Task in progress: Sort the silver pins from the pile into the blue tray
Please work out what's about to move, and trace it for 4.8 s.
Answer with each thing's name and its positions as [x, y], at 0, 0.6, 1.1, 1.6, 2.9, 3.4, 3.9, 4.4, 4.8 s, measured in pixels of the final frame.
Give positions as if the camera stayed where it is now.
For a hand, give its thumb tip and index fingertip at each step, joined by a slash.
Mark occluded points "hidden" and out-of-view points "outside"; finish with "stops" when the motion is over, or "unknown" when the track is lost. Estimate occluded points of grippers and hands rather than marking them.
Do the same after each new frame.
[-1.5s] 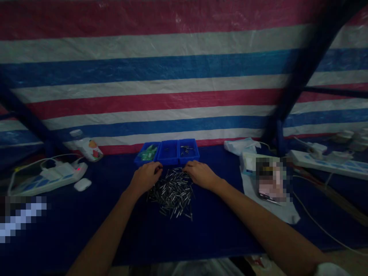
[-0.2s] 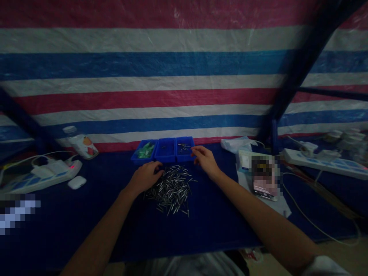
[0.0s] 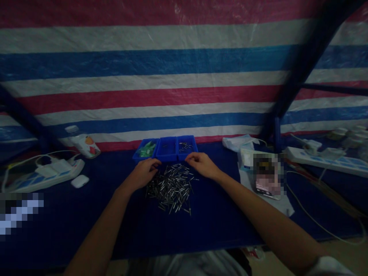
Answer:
silver pin: hidden hidden hidden hidden hidden hidden [182, 164] [184, 152] [191, 149]
left hand: [156, 170]/[162, 165] [149, 178]/[150, 172] [159, 173]/[161, 167] [174, 172]/[175, 171] [172, 169]/[172, 169] [172, 168]/[172, 169] [173, 169]/[173, 169] stops
right hand: [188, 162]/[184, 163] [186, 181]/[184, 180] [185, 179]/[183, 180] [180, 168]/[179, 171] [183, 173]/[182, 170] [186, 172]/[182, 170] [186, 166]/[181, 163] [183, 158]/[183, 151] [192, 147]/[191, 155]

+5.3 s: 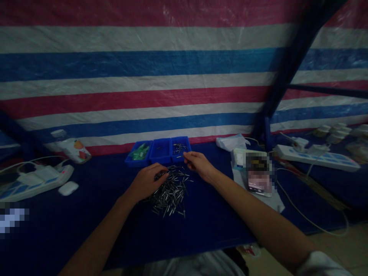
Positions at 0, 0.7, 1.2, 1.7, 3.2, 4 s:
right hand: [183, 152]/[186, 159] [185, 163]/[190, 161] [229, 167]/[231, 168] [181, 171]/[180, 172] [174, 175]/[164, 169] [179, 155]/[182, 163]

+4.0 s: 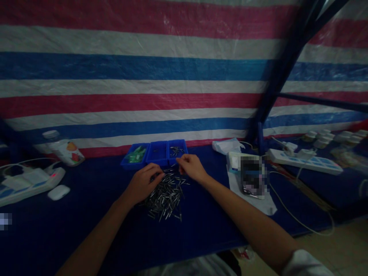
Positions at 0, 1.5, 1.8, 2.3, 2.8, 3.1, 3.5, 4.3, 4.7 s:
silver pin: [174, 159] hidden hidden [180, 153] hidden hidden hidden hidden hidden
silver pin: hidden hidden hidden hidden hidden hidden [171, 168] [176, 159] hidden
left hand: [164, 174]/[163, 176] [162, 175]/[165, 175] [163, 176]/[166, 175] [164, 177]/[167, 177] [164, 177]/[167, 176] [164, 177]/[167, 176] [168, 175]/[169, 175] [156, 166]/[159, 159] [164, 171]/[165, 169]
right hand: [175, 158]/[178, 166] [182, 167]/[182, 170] [185, 167]/[179, 165] [182, 153]/[180, 155] [182, 160]/[186, 168] [180, 162]/[186, 172] [173, 165]/[172, 170] [178, 157]/[179, 167] [178, 173]/[174, 170]

